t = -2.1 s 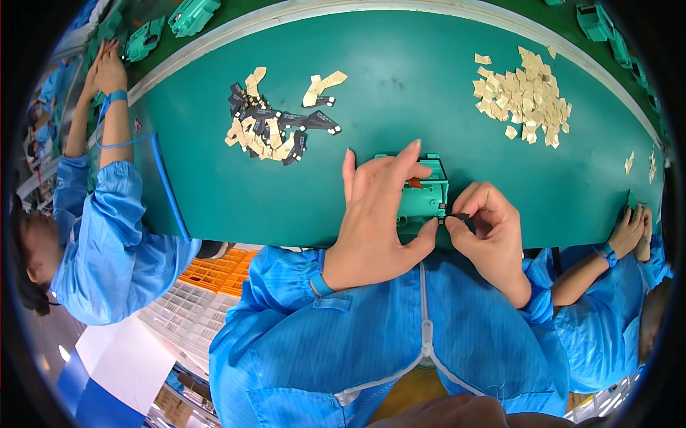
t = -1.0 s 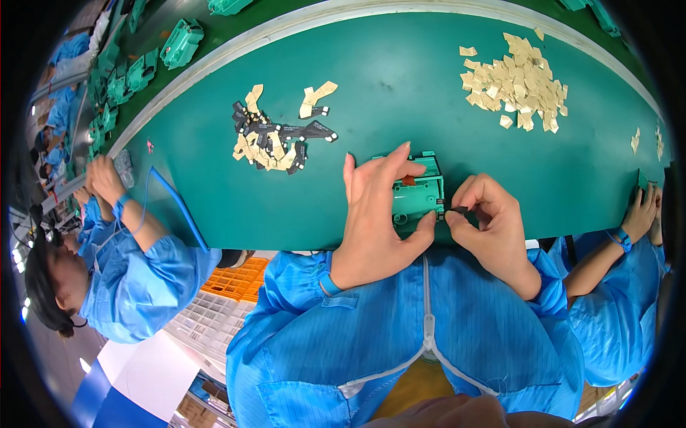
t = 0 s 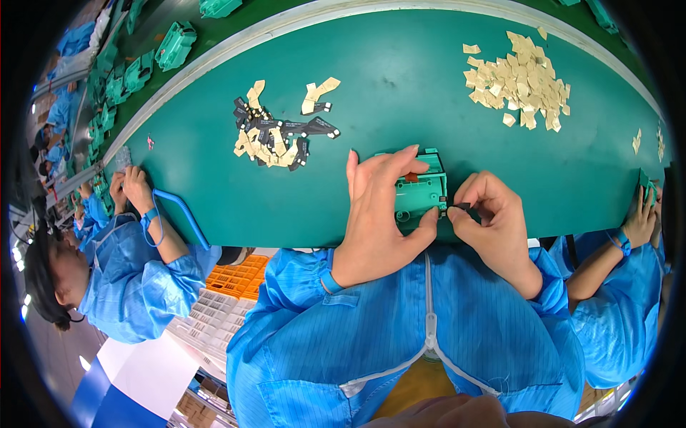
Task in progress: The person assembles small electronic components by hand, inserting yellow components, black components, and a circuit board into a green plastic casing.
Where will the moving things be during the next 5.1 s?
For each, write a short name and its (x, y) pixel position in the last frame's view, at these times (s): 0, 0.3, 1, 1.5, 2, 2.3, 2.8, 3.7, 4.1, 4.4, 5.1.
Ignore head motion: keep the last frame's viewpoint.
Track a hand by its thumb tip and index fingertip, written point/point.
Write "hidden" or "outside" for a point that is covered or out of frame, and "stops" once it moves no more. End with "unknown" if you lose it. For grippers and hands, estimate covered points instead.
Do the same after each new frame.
green plastic casing: (420, 188) (420, 188) (420, 190) (419, 190) (422, 197) (413, 199) (410, 203) (411, 210) (407, 216) (406, 221) (410, 222)
black flexible circuit strip: (459, 207) (459, 207) (459, 209) (457, 208) (449, 201) (432, 214) (424, 217) (414, 224) (412, 228) (413, 231) (437, 216)
left hand: (423, 213)/(415, 146) (422, 213)/(416, 147) (422, 216)/(417, 151) (422, 216)/(414, 152) (419, 221)/(419, 145) (416, 228)/(392, 144) (413, 222)/(389, 157) (407, 236)/(400, 186) (405, 235)/(394, 190) (405, 237)/(390, 197) (422, 246)/(391, 166)
right hand: (449, 214)/(465, 209) (451, 214)/(465, 209) (448, 215)/(464, 211) (448, 217)/(464, 210) (444, 211)/(460, 207) (454, 208)/(459, 202) (435, 225)/(442, 212) (427, 230)/(433, 226) (426, 233)/(432, 229) (426, 236)/(435, 232) (447, 193)/(464, 169)

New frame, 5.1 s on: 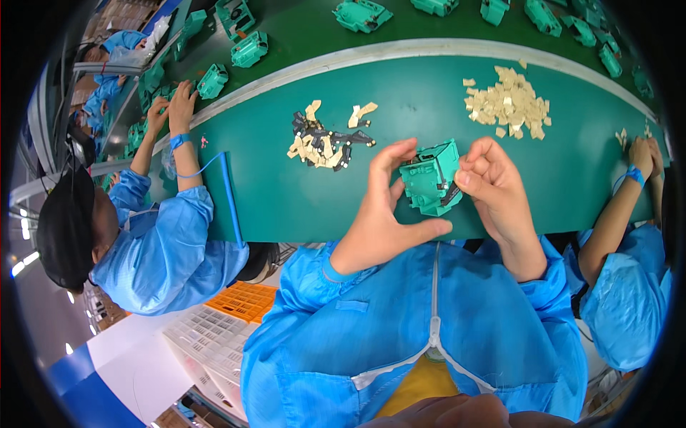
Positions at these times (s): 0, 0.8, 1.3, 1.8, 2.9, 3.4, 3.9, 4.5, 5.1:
green plastic casing: (431, 178) (418, 39) (379, 16) (361, 16) stops
black flexible circuit strip: (367, 109) (367, 109) (367, 109) (378, 108) (520, 96) (524, 90) (526, 91) (531, 97) (538, 101)
left hand: (440, 222)/(416, 154) (381, 171)/(333, 125) (331, 160)/(312, 141) (364, 134)/(354, 118) (501, 106)/(505, 99) (487, 99)/(489, 96) (509, 109)/(510, 101) (513, 107)/(517, 103) (520, 109)/(524, 105)
right hand: (456, 177)/(467, 160) (443, 40)/(451, 27) (397, 21)/(410, 19) (392, 109)/(394, 101) (518, 110)/(517, 93) (529, 105)/(526, 95) (528, 106)/(529, 93) (529, 110)/(530, 104) (533, 113)/(535, 107)

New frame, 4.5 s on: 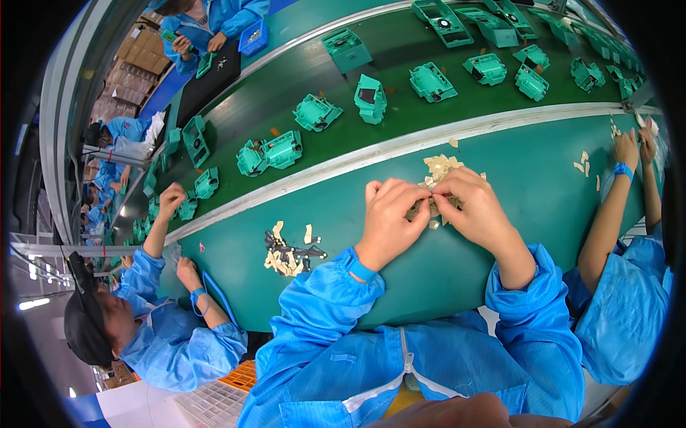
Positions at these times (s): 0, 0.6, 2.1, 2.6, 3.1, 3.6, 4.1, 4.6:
green plastic casing: (370, 98) (370, 98) (371, 94) (392, 259) (401, 271) (413, 268) (423, 280) (428, 281)
black flexible circuit strip: (431, 193) (440, 195) (354, 53) (372, 198) (479, 236) (471, 249) (461, 286) (456, 290)
left hand: (424, 202)/(425, 197) (430, 201)/(432, 197) (370, 217)/(368, 211) (337, 210)/(326, 195) (401, 269)/(394, 239) (408, 280)/(384, 250) (434, 309)/(428, 264) (443, 297)/(416, 254)
right hand: (439, 199)/(439, 194) (445, 201)/(446, 194) (366, 98)/(373, 50) (416, 261)/(394, 194) (476, 263)/(490, 218) (467, 277)/(472, 238) (468, 277)/(473, 281) (458, 289)/(471, 290)

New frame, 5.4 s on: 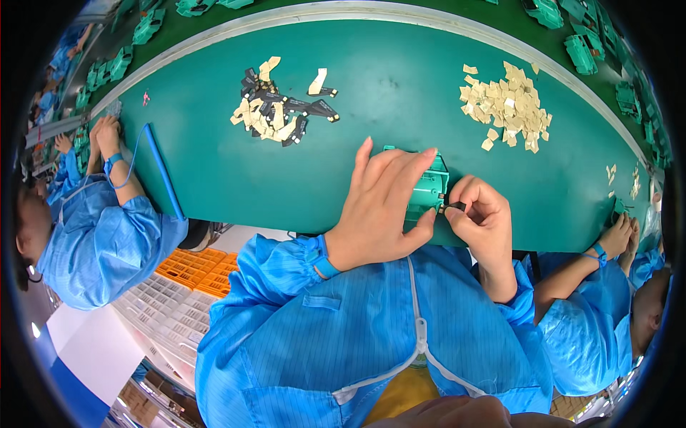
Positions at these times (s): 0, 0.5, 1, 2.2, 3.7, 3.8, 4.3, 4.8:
green plastic casing: (427, 185) (429, 182) (430, 181) (432, 184) (425, 203) (425, 203) stops
black flexible circuit strip: (456, 207) (453, 208) (451, 208) (438, 206) (414, 222) (414, 222) (415, 224) (421, 216)
left hand: (424, 213)/(432, 150) (420, 210)/(429, 149) (421, 209)/(428, 149) (419, 208)/(425, 146) (401, 241)/(398, 162) (400, 239)/(399, 163) (397, 235)/(397, 163) (407, 228)/(391, 146)
right hand: (446, 214)/(464, 213) (444, 217)/(461, 214) (442, 215)/(459, 213) (445, 209)/(463, 212) (427, 231)/(438, 232) (428, 230)/(439, 233) (425, 224)/(447, 221) (429, 206)/(453, 187)

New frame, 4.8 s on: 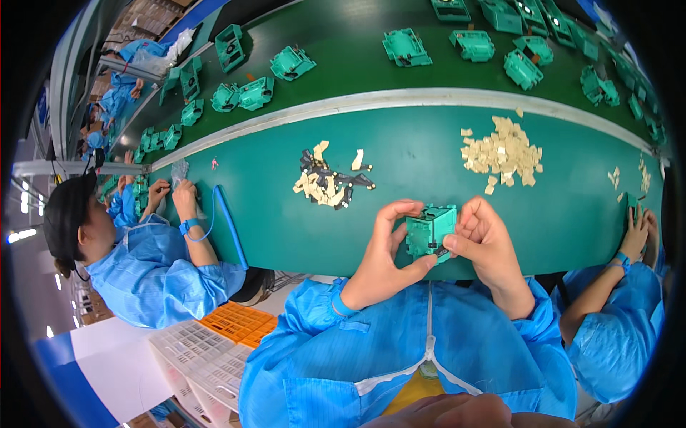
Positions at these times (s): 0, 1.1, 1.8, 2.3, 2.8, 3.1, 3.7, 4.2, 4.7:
green plastic casing: (431, 232) (328, 62) stops
black flexible circuit strip: (357, 159) (357, 159) (387, 167) (489, 147) (505, 143) (509, 143) (510, 153) (525, 142) (523, 151)
left hand: (432, 262)/(412, 199) (332, 199)/(314, 180) (384, 178)/(381, 160) (488, 151)/(481, 132) (497, 138)/(495, 129) (502, 149)/(505, 141) (501, 153)/(502, 148) (501, 152)/(498, 147) (516, 159)/(514, 149)
right hand: (446, 241)/(463, 223) (346, 59)/(362, 60) (400, 161)/(402, 157) (484, 155)/(483, 153) (508, 149)/(503, 141) (509, 151)/(506, 147) (517, 156)/(514, 153) (533, 143)/(528, 137) (529, 150)/(528, 143)

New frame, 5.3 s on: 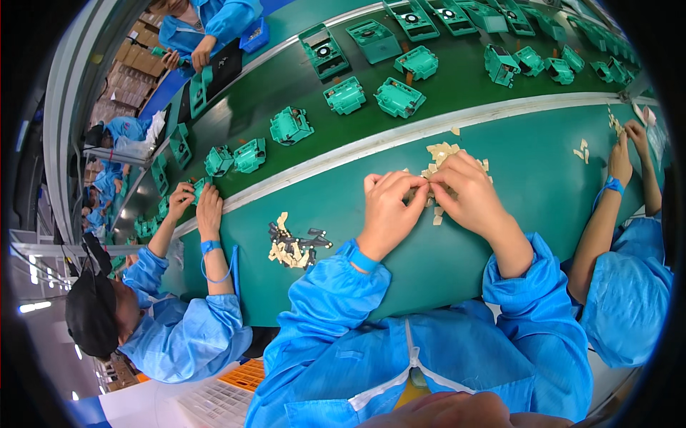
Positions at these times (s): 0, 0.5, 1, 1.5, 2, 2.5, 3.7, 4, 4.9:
black flexible circuit strip: (430, 184) (439, 186) (442, 180) (437, 169) (452, 178) (454, 170) (491, 141) (476, 153) hidden
left hand: (425, 189)/(422, 186) (433, 193)/(433, 191) (433, 187)/(432, 184) (432, 177)/(429, 174) (443, 188)/(448, 182) (451, 177)/(447, 165) (466, 176)/(462, 169) (474, 173)/(471, 164) (483, 177)/(484, 168)
right hand: (437, 187)/(437, 181) (443, 191)/(449, 190) (453, 183)/(461, 181) (461, 169)/(464, 169) (452, 169)/(459, 190) (466, 155)/(474, 176) (500, 140)/(498, 147) (488, 151)/(484, 155) (498, 66)/(512, 39)

